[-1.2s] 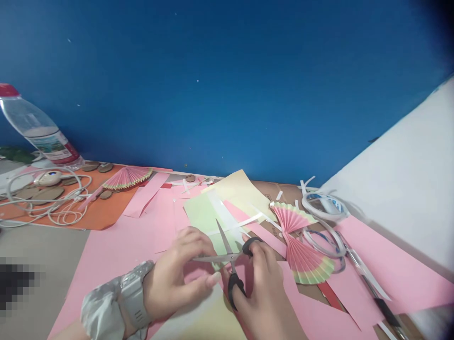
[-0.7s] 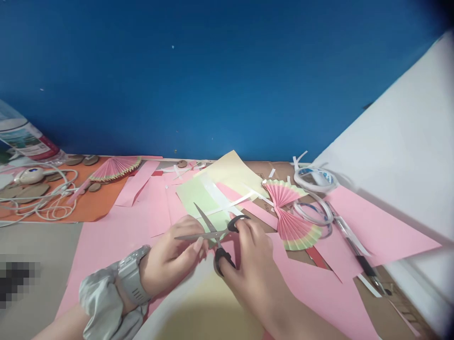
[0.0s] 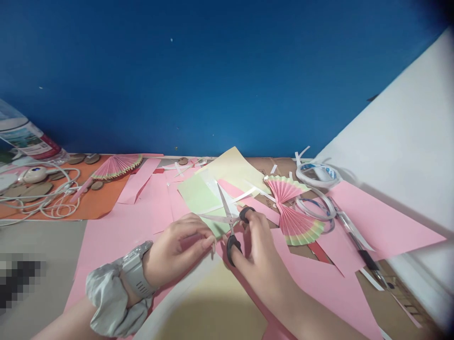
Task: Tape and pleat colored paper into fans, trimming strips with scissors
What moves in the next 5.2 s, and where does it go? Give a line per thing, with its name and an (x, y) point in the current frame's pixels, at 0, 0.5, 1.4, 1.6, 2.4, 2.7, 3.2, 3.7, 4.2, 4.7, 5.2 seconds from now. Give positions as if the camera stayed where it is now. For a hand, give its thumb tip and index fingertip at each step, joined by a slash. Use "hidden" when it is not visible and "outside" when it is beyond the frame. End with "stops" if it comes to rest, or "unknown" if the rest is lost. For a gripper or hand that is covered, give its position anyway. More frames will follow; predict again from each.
black-handled scissors: (231, 223) (232, 222) (233, 221) (232, 220) (231, 222) (231, 221) (219, 235) (215, 240) (219, 227) (205, 219) (214, 237)
left hand: (215, 238)/(217, 249) (199, 236)/(200, 247) (203, 223)/(199, 228) (199, 218)/(196, 230) (190, 209)/(197, 222) (192, 210)/(205, 217) (190, 205)/(195, 224) (205, 235)/(213, 240) (202, 266)/(219, 236) (201, 222)/(201, 246) (210, 232)/(196, 268)
right hand: (234, 239)/(237, 217) (234, 237)/(237, 218) (236, 235)/(237, 215) (237, 235)/(235, 216) (234, 239)/(236, 214) (235, 238)/(235, 215) (232, 249)/(229, 225) (229, 249)/(224, 230) (223, 246)/(229, 223) (230, 240)/(223, 223) (252, 225)/(238, 218)

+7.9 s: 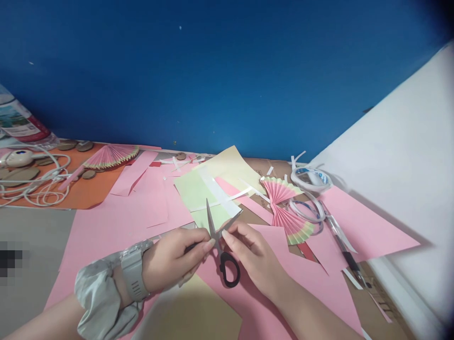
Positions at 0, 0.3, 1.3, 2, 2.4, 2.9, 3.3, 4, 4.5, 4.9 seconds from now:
left hand: (213, 239)/(200, 262) (213, 240)/(199, 262) (212, 235)/(201, 259) (211, 238)/(203, 257) (211, 243)/(206, 260) (211, 247)/(206, 260) (219, 246)/(208, 263) (215, 240)/(205, 263) stops
right hand: (224, 230)/(224, 245) (224, 229)/(224, 244) (236, 227)/(233, 223) (231, 231)/(227, 227) (239, 237)/(230, 233) (235, 231)/(228, 233) (222, 232)/(208, 226) (228, 224)/(211, 225) (228, 228)/(225, 235) (229, 226)/(227, 236)

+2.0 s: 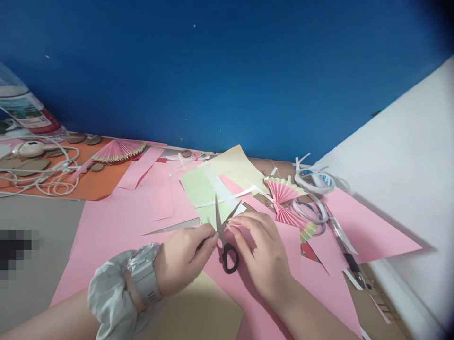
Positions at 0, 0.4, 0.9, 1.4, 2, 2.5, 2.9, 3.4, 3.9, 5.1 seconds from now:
black-handled scissors: (221, 232) (222, 235) (222, 231) (224, 235) (224, 233) (223, 234) (223, 234) (221, 234) (211, 217) (212, 218)
left hand: (216, 233)/(207, 251) (216, 237)/(210, 253) (216, 241)/(210, 253) (224, 241)/(213, 256) (220, 235)/(210, 256) (220, 236)/(208, 256) (220, 236)/(208, 256) (220, 236)/(208, 255) (211, 219)/(207, 241) (210, 219)/(210, 236)
right hand: (236, 227)/(232, 222) (243, 232)/(235, 228) (239, 226)/(234, 227) (228, 227)/(214, 221) (233, 219)/(217, 219) (233, 223)/(230, 230) (234, 221)/(232, 231) (235, 220)/(232, 231) (248, 214)/(239, 225) (220, 232)/(217, 228)

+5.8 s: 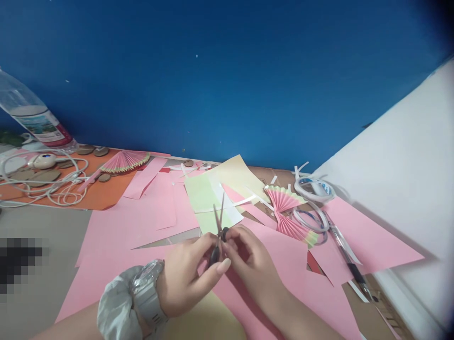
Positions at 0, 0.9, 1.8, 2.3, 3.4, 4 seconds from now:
black-handled scissors: (220, 236) (247, 226) (235, 228) (233, 222) (228, 231) (231, 247)
pale yellow paper sheet with taped edge: (207, 321) (207, 321) (207, 321) (207, 321) (199, 293) (183, 299)
left hand: (225, 256)/(221, 260) (222, 250)/(217, 266) (194, 299)/(178, 286) (181, 314)/(200, 290) (220, 269)/(196, 264) (207, 305)/(190, 270)
right hand: (222, 239)/(225, 247) (236, 236)/(234, 230) (254, 234)/(245, 227) (244, 231)/(238, 231) (233, 252)/(219, 249) (214, 269)/(222, 260)

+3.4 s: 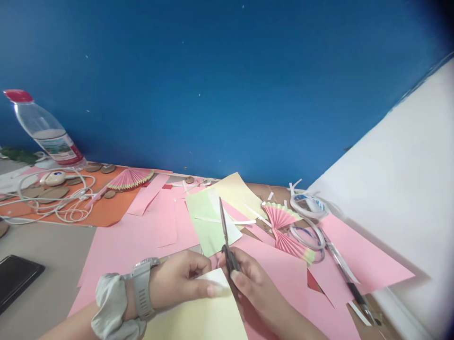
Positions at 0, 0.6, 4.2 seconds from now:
black-handled scissors: (228, 249) (231, 266) (216, 270)
pale yellow paper sheet with taped edge: (201, 314) (185, 320) (158, 221)
left hand: (221, 289)/(197, 283) (208, 328)/(192, 290) (201, 248)/(192, 291)
right hand: (232, 270)/(219, 268) (215, 288)/(223, 279) (217, 295)/(202, 291)

